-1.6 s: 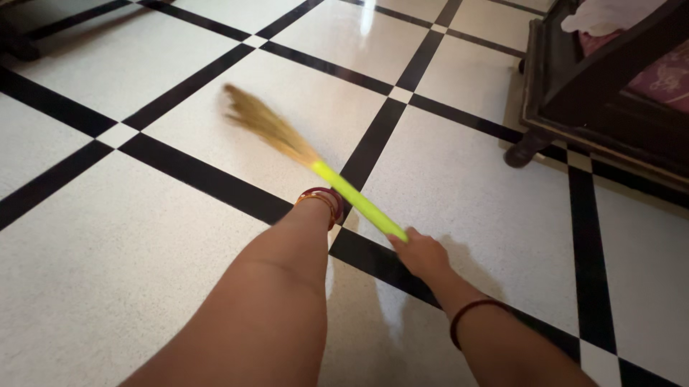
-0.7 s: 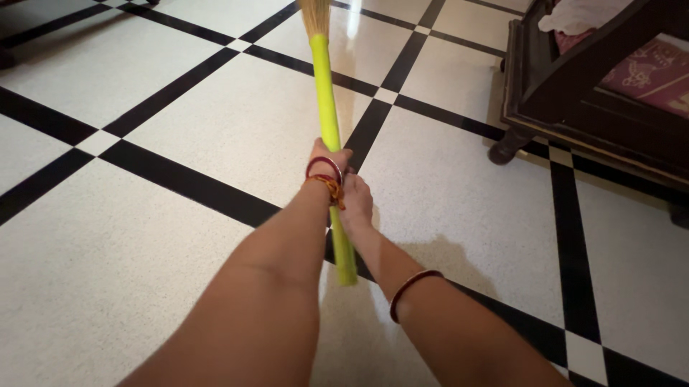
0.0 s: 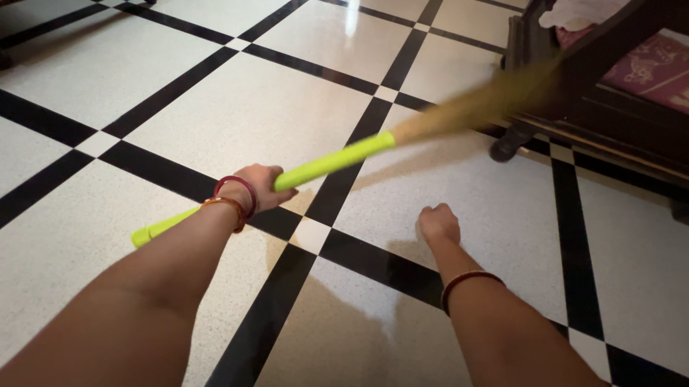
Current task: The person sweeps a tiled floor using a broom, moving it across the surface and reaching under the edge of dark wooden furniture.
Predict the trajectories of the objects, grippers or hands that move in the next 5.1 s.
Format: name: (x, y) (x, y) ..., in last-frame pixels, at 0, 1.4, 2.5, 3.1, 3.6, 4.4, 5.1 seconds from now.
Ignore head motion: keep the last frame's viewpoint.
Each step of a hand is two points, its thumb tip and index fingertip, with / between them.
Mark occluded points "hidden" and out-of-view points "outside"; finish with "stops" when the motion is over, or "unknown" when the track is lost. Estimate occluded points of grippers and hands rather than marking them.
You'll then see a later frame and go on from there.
grass broom with lime-green handle: (382, 142) (368, 3) outside (315, 70) (309, 147) (338, 161) (384, 208)
left hand: (294, 195)/(280, 189) (344, 77)/(365, 115) (337, 50)/(334, 75) (342, 63)/(341, 79) (323, 133)/(335, 156) (223, 142)/(255, 163) (212, 117)/(233, 141)
right hand: (426, 210)/(435, 214) (355, 58)/(348, 79) (361, 107)/(370, 105) (357, 157)/(368, 146) (342, 169)/(344, 151) (349, 185)/(357, 171) (393, 223)/(396, 205)

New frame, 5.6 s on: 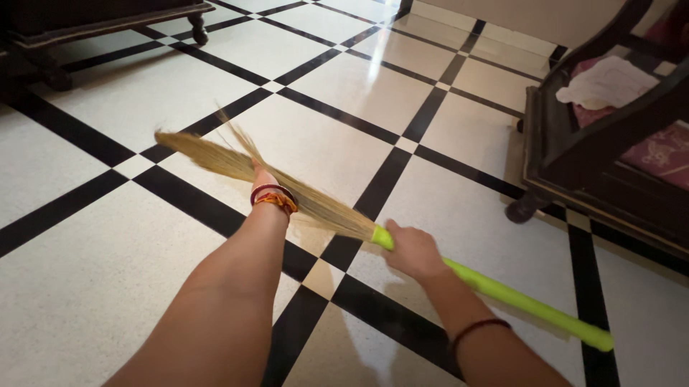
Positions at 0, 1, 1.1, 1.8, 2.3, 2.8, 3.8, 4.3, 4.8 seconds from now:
grass broom with lime-green handle: (384, 238) (418, 264) (417, 253) (385, 250) (432, 285) (477, 287) (424, 225) (420, 233) (415, 228)
left hand: (255, 161)/(275, 175) (221, 156)/(243, 161) (244, 164)/(257, 185) (335, 162)/(336, 174) (275, 157)/(292, 158) (282, 155)/(287, 157) (305, 185)/(320, 147) (324, 189)/(299, 156) (354, 188)/(344, 196)
right hand: (387, 252)/(389, 233) (415, 267)/(411, 253) (415, 252)/(412, 240) (383, 247)/(384, 232) (421, 283)/(423, 269) (471, 282)/(474, 274) (416, 228)/(420, 213) (417, 233)/(418, 218) (415, 227)/(415, 213)

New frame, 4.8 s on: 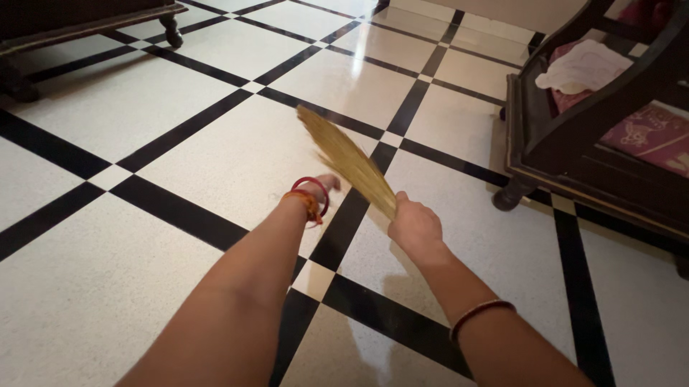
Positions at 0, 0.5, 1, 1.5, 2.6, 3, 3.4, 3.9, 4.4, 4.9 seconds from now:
grass broom with lime-green handle: (402, 221) (398, 258) (355, 214) (374, 211) (379, 274) (394, 313) (424, 276) (392, 304) (390, 222) (238, 248)
left hand: (340, 185)/(330, 192) (328, 148)/(338, 156) (253, 145)/(268, 155) (325, 166)/(306, 172) (353, 224)/(344, 201) (332, 227)/(310, 226) (308, 247)/(292, 242) (308, 222)/(301, 219) (280, 257)/(288, 231) (212, 265)/(211, 234)
right hand: (402, 220)/(401, 207) (345, 218)/(375, 183) (382, 248)/(392, 227) (399, 246)/(406, 235) (431, 311)/(438, 296) (432, 345)/(446, 334) (445, 314)/(464, 315) (431, 340)/(447, 329) (395, 263)/(413, 266) (290, 275)/(297, 259)

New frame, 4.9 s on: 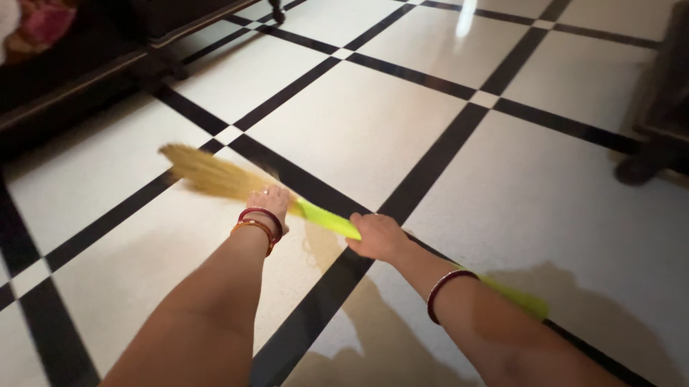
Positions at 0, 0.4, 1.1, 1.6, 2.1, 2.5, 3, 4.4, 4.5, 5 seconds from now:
grass broom with lime-green handle: (305, 210) (320, 231) (413, 159) (273, 160) (276, 185) (371, 138) (330, 139) (386, 157) (381, 199) (396, 178)
left hand: (284, 223)/(285, 195) (280, 242)/(279, 220) (374, 200)/(353, 216) (302, 158)/(307, 176) (319, 175)/(313, 184) (343, 210)/(339, 204) (342, 188)/(343, 175) (373, 179)/(361, 183) (374, 176)/(363, 182) (362, 212)/(346, 211)
right hand: (351, 241)/(359, 227) (356, 253)/(367, 245) (429, 213)/(441, 204) (389, 217)/(400, 201) (380, 234)/(401, 232) (424, 213)/(441, 229) (407, 230)/(427, 231) (455, 258)/(473, 271) (449, 273)/(470, 278) (479, 274)/(499, 280)

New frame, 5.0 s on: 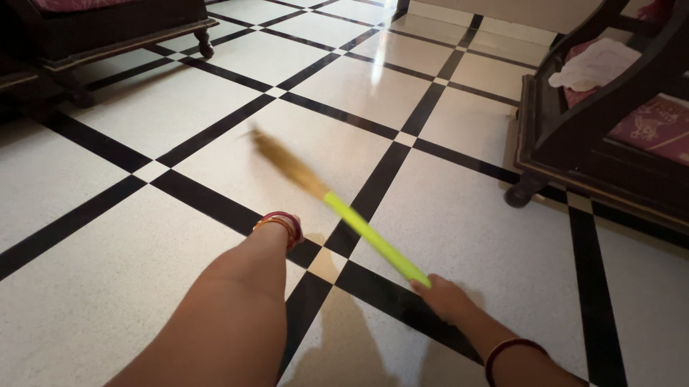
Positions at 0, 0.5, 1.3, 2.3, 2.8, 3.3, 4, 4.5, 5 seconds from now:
grass broom with lime-green handle: (333, 201) (359, 143) (383, 226) (336, 170) (399, 240) (388, 222) (365, 180) (335, 119) (288, 168)
left hand: (304, 234)/(288, 236) (346, 221)/(348, 211) (292, 245)/(277, 235) (308, 216)/(289, 226) (325, 256)/(312, 246) (324, 243)/(309, 240) (340, 216)/(327, 223) (336, 192)/(331, 202) (317, 214)/(309, 228)
right hand: (411, 281)/(426, 284) (369, 227)/(368, 250) (372, 270)/(386, 281) (384, 274)/(395, 278) (392, 277)/(396, 272) (395, 284)/(398, 279) (380, 277)/(389, 273) (325, 234)/(341, 214) (328, 229)/(342, 229)

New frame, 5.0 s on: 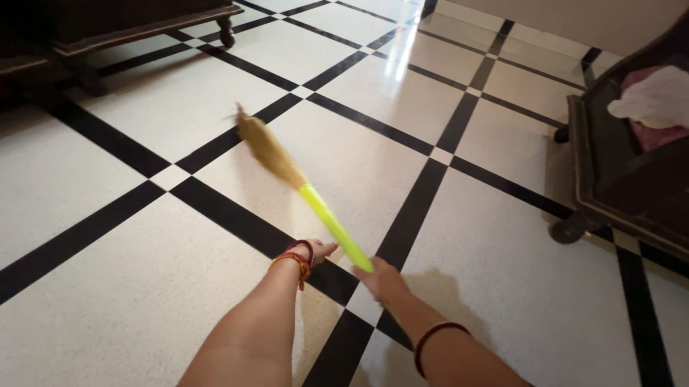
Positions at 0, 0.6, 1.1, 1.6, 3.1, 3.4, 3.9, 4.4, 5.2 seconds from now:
grass broom with lime-green handle: (310, 195) (438, 170) (279, 165) (355, 168) (337, 134) (374, 127) (434, 141) (341, 105) (349, 126)
left hand: (336, 244)/(325, 257) (288, 266)/(276, 267) (306, 222)/(294, 214) (332, 218)/(317, 215) (347, 197)/(349, 172) (328, 194)/(332, 179) (312, 191)/(312, 191) (290, 166)/(295, 160) (279, 176)/(278, 175)
right hand: (352, 269)/(365, 267) (423, 220)/(426, 241) (336, 217)/(346, 207) (392, 227)/(404, 226) (377, 181)/(390, 192) (391, 177)/(397, 193) (432, 186)/(434, 205) (366, 157)/(377, 166) (360, 172)/(366, 184)

